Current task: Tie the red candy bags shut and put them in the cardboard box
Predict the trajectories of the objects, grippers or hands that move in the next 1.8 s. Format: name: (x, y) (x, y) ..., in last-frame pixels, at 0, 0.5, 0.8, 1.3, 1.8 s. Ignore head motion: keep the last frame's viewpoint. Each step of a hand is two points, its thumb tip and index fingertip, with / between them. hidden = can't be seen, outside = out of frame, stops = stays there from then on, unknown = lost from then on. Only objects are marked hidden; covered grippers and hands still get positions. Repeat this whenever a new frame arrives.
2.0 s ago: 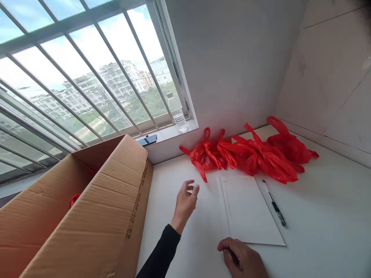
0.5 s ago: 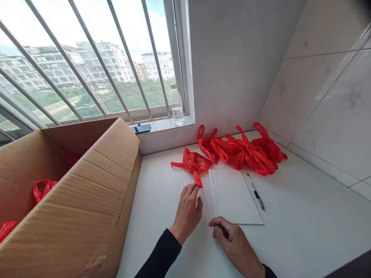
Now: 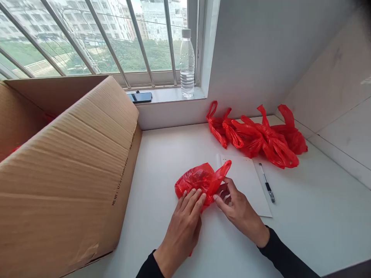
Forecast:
red plastic candy bag: (197, 182) (191, 185) (191, 194) (190, 204) (198, 211)
left hand: (195, 212)/(208, 195) (192, 208)/(199, 200) (194, 207)/(199, 207) (182, 211)/(179, 196) (184, 206)/(183, 198)
right hand: (215, 195)/(215, 185) (210, 197)/(209, 200) (212, 203)/(209, 185) (207, 204)/(206, 194) (217, 202)/(216, 198)

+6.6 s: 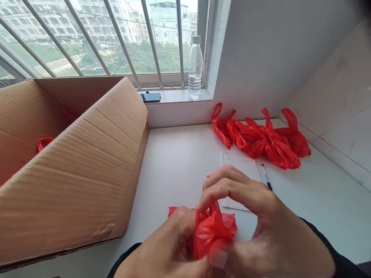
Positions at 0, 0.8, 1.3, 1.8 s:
red plastic candy bag: (212, 232) (199, 220) (201, 229) (200, 235)
right hand: (201, 253)/(204, 218) (204, 206)/(200, 180) (195, 196)/(188, 194) (194, 200)/(195, 208)

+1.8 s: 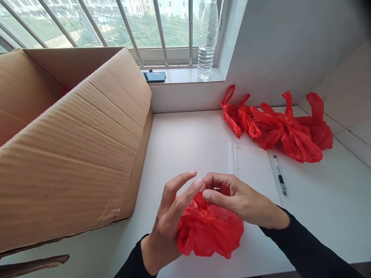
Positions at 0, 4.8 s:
left hand: (201, 210)/(202, 184) (199, 194)/(209, 192)
right hand: (203, 190)/(202, 198) (222, 138)/(222, 132)

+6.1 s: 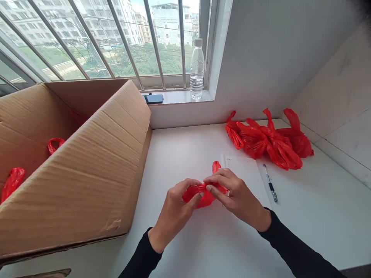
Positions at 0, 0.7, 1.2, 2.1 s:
red plastic candy bag: (202, 194) (196, 199) (211, 206) (209, 206)
left hand: (201, 192)/(203, 188) (189, 195)/(183, 180) (208, 224)/(213, 221) (195, 232)/(193, 207)
right hand: (211, 186)/(204, 184) (220, 185)/(215, 176) (217, 218)/(212, 205) (232, 200)/(226, 198)

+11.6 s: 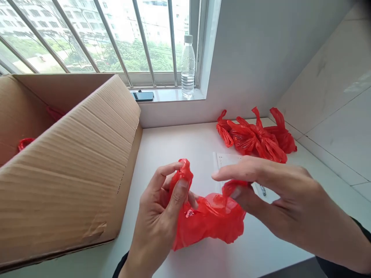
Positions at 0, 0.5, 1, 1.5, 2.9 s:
red plastic candy bag: (208, 219) (208, 216) (201, 214) (195, 211) (194, 211)
left hand: (190, 179)/(186, 171) (196, 188)/(199, 208) (218, 208)/(224, 234) (194, 181)/(201, 197) (182, 192)/(194, 176)
right hand: (228, 192)/(213, 182) (211, 180)/(204, 174) (207, 208)/(194, 182) (216, 191)/(219, 193) (193, 188)/(185, 192)

